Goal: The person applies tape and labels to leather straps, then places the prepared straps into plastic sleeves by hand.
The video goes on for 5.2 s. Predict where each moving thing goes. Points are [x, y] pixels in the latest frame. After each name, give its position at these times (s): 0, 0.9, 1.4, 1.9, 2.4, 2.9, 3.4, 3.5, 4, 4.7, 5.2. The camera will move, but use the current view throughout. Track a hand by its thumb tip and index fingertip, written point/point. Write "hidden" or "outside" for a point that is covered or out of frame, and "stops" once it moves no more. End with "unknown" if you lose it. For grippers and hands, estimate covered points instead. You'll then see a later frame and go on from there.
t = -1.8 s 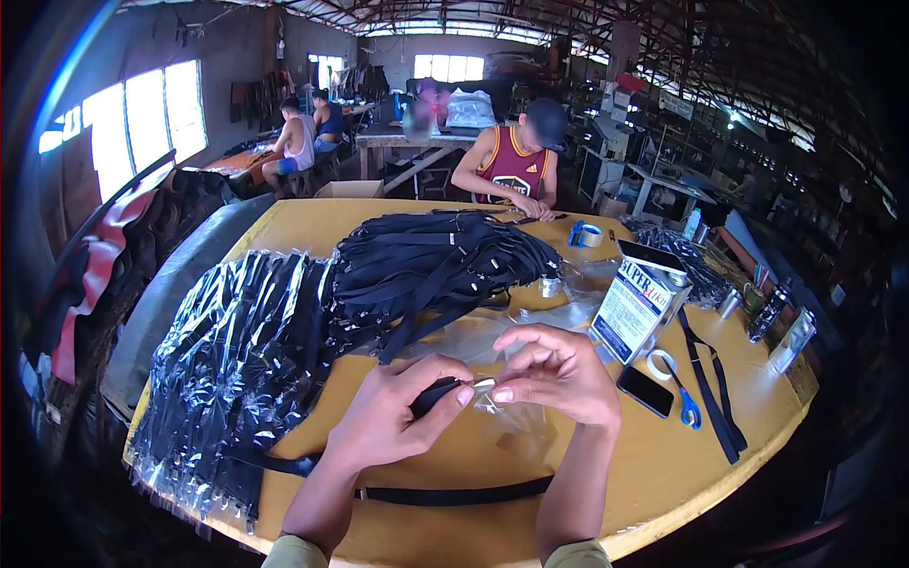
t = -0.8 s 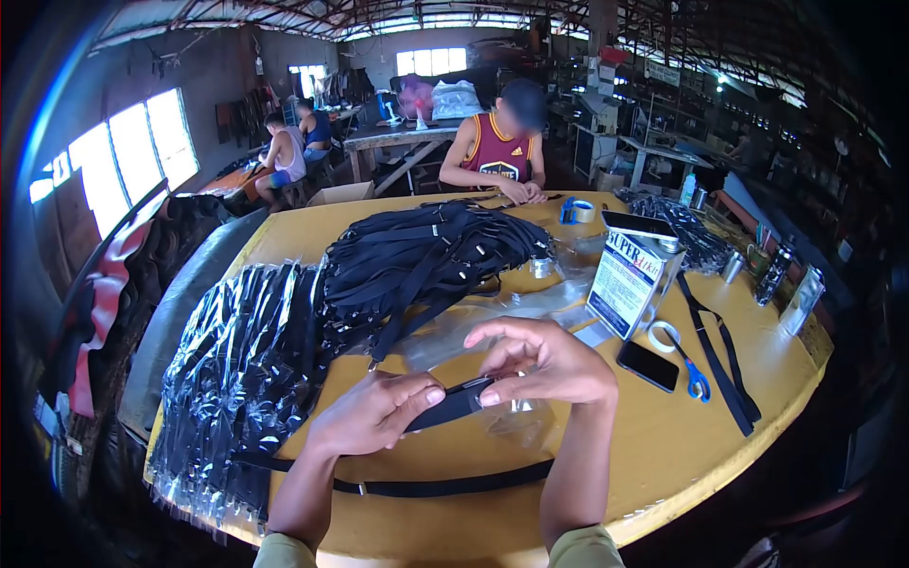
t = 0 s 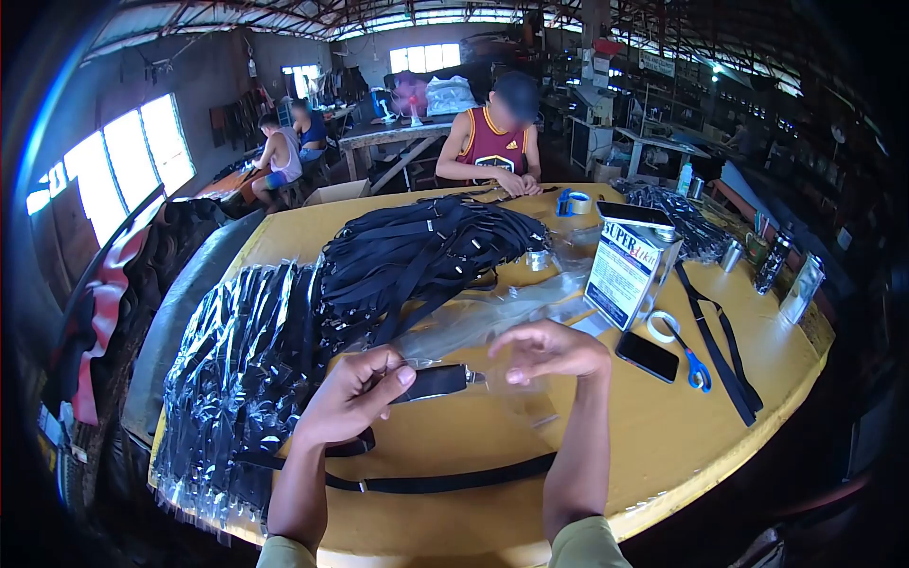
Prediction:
clear plastic sleeve: [508, 388] [520, 384] [502, 400] [499, 407] [467, 373] [488, 355] [469, 395] [481, 403] [501, 381] [496, 378] [521, 354]
left hand: [409, 372]/[397, 388] [431, 415]/[431, 399] [432, 412]/[433, 388] [394, 374]/[399, 378] [363, 361]/[372, 357] [332, 351]/[340, 346] [380, 379]/[379, 376] [390, 385]/[388, 381] [392, 386]/[396, 385] [384, 412]/[384, 417] [359, 411]/[357, 416]
right hand: [513, 386]/[493, 357] [488, 380]/[461, 338] [436, 400]/[409, 334] [486, 396]/[461, 369] [485, 396]/[461, 365] [622, 352]/[625, 323] [620, 317]/[631, 298] [547, 297]/[547, 277] [438, 380]/[412, 339] [451, 393]/[422, 356] [424, 398]/[402, 367]

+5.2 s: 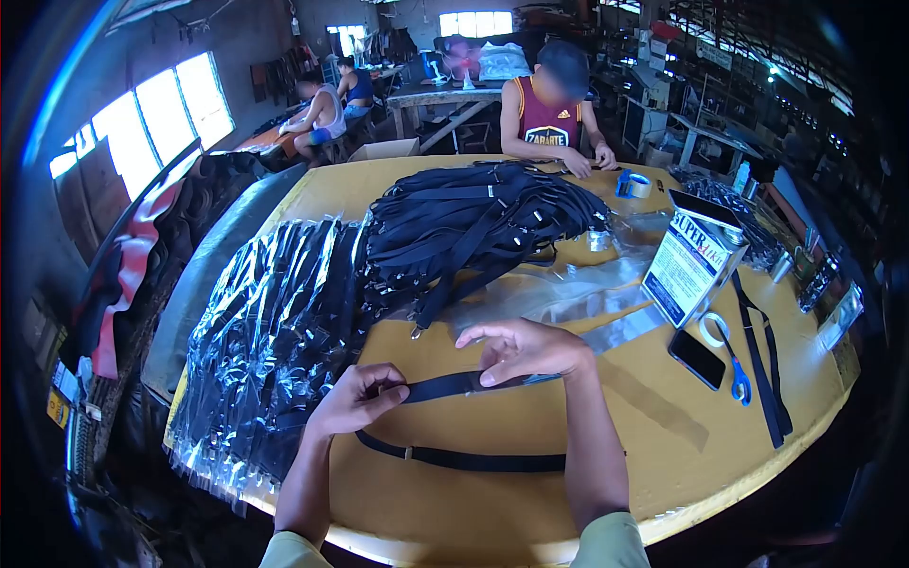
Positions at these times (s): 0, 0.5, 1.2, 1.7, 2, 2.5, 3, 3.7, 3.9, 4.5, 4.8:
clear plastic sleeve: [589, 345] [564, 358] [567, 352] [531, 367] [529, 371] [493, 374] [479, 385] [508, 376] [499, 397] [516, 398] [570, 370]
left hand: [404, 391]/[402, 395] [416, 394]/[414, 399] [389, 397]/[389, 401] [387, 395]/[377, 392] [388, 389]/[380, 390] [346, 363]/[338, 384] [309, 350]/[309, 360] [331, 371]/[328, 375] [363, 377]/[359, 383] [393, 360]/[404, 377] [390, 385]/[389, 389]
right hand: [481, 383]/[458, 346] [440, 392]/[426, 363] [437, 394]/[423, 365] [382, 379]/[380, 338] [385, 362]/[387, 316] [490, 397]/[476, 367] [505, 392]/[499, 370] [583, 366]/[577, 350] [601, 364]/[605, 347] [434, 382]/[416, 339] [446, 389]/[428, 349]

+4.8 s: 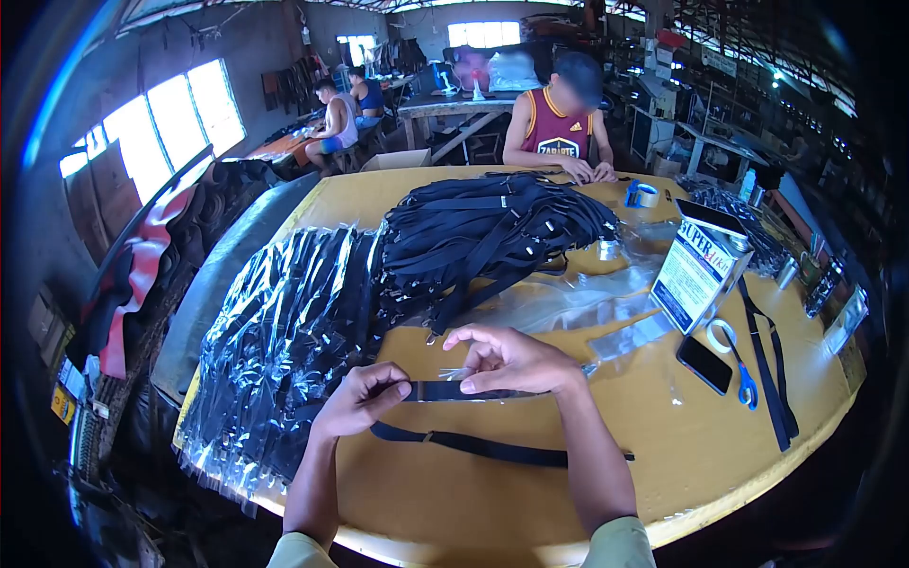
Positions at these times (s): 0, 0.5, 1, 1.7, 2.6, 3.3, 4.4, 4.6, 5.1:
black Y-shaped suspender strap: [435, 436] [440, 434] [424, 458] [396, 458] [407, 473] [406, 471] [398, 466] [395, 469] [431, 470]
clear plastic sleeve: [582, 372] [591, 367] [580, 375] [570, 384] [571, 400] [569, 402] [515, 403] [519, 393] [519, 393]
left hand: [407, 387]/[407, 392] [394, 398]/[400, 403] [362, 409]/[368, 410] [345, 404]/[354, 399] [399, 401]/[390, 418] [406, 412]/[391, 422] [357, 415]/[345, 416] [347, 419]/[335, 418] [374, 427]/[364, 427]
right hand: [464, 390]/[446, 352] [456, 387]/[440, 342] [437, 412]/[419, 379] [427, 413]/[406, 371] [412, 446]/[384, 380] [416, 446]/[391, 354] [482, 393]/[476, 346] [518, 441]/[504, 405] [611, 447]/[579, 435]

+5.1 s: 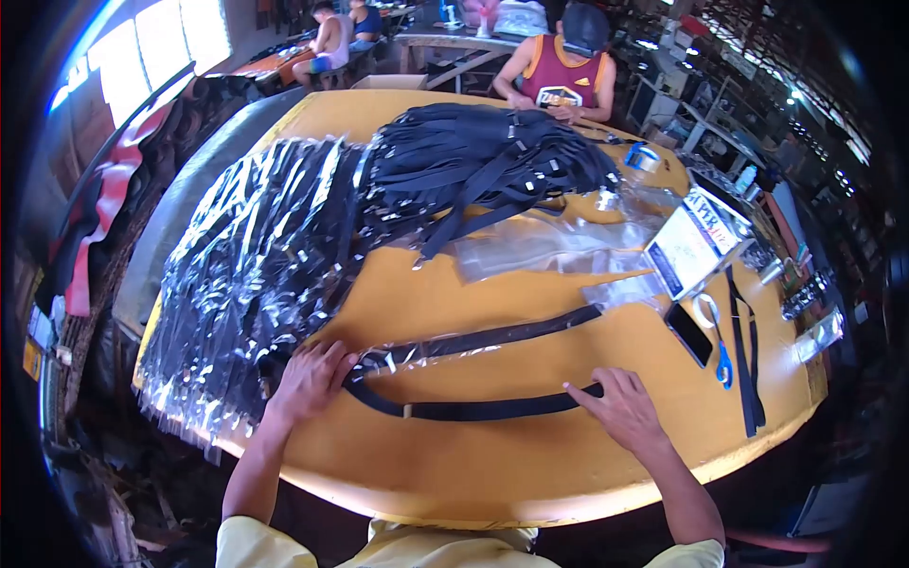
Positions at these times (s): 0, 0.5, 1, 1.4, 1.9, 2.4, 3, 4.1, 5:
clear plastic sleeve: hidden hidden [562, 239] [577, 223] [597, 251] [497, 526] [461, 542] [566, 481] [606, 451]
left hand: [352, 359]/[340, 359] [346, 364]/[347, 353] [327, 401]/[341, 372] [323, 395]/[334, 371] [372, 386]/[373, 361] [436, 514]/[449, 495] [362, 503]/[355, 482] [549, 474]/[547, 467] [601, 438]/[592, 432]
right hand: [600, 400]/[571, 384] [631, 385]/[612, 358] [575, 230]/[582, 219] [590, 202]/[600, 193] [624, 248]/[623, 226] [511, 554]/[546, 541] outside/[510, 550] [550, 481]/[574, 438] [589, 445]/[613, 418]

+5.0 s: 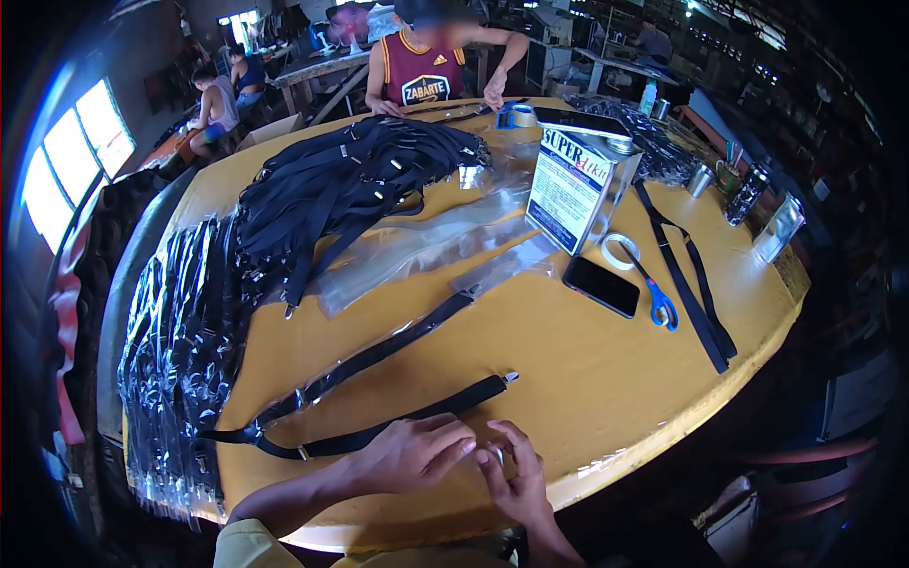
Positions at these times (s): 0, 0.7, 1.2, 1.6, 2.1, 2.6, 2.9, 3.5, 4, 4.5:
black Y-shaped suspender strap: [313, 449] [313, 449] [313, 449] [313, 449] [313, 449] [313, 449] [313, 449] [316, 447] [291, 456] [282, 453]
clear plastic sleeve: [491, 459] [494, 461] [496, 461] [495, 459] [491, 485] [491, 492] [501, 480] [544, 452] [510, 501] [469, 504]
left hand: [471, 450]/[465, 443] [482, 443]/[485, 432] [498, 436]/[488, 438] [495, 446]/[487, 446] [483, 459]/[483, 449] [476, 466]/[473, 454] [487, 454]/[476, 449] [497, 401]/[490, 373] [422, 488]/[417, 453] [400, 482]/[395, 467]
right hand: [478, 454]/[495, 420] [488, 445]/[497, 419] [506, 441]/[515, 421] [516, 436]/[522, 410] [496, 440]/[515, 405] [484, 450]/[514, 406] [502, 447]/[521, 406] [545, 445]/[563, 409] [503, 485]/[509, 448] [471, 497]/[472, 455]

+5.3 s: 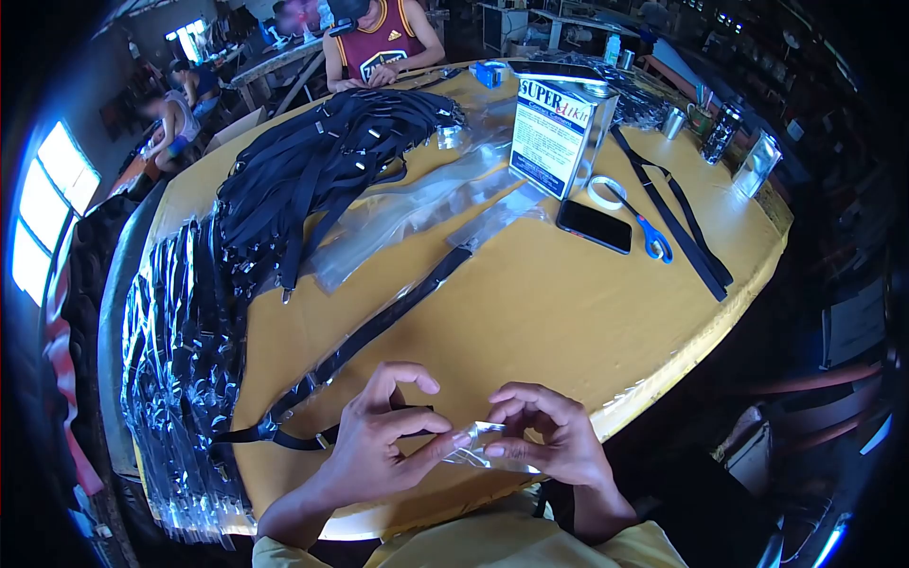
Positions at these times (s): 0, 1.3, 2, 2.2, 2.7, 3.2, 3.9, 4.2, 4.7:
black Y-shaped suspender strap: [324, 439] [324, 438] [327, 437] [310, 443] [325, 437] [327, 437] [342, 418] [301, 443] [331, 434]
clear plastic sleeve: [489, 452] [487, 464] [483, 468] [498, 467] [461, 460] [467, 469] [549, 354] [538, 298] [496, 344]
left hand: [458, 444]/[447, 434] [428, 449]/[437, 398] [447, 462]/[447, 403] [421, 450]/[416, 415] [454, 493]/[426, 456] [456, 485]/[437, 454] [342, 390]/[334, 389] [404, 381]/[385, 378] [474, 380]/[449, 363]
right hand: [488, 450]/[488, 395] [474, 456]/[460, 409] [464, 467]/[445, 413] [479, 458]/[466, 397] [443, 468]/[427, 396] [441, 462]/[434, 389] [689, 313]/[673, 270] [644, 226]/[638, 209] [473, 353]/[440, 314]

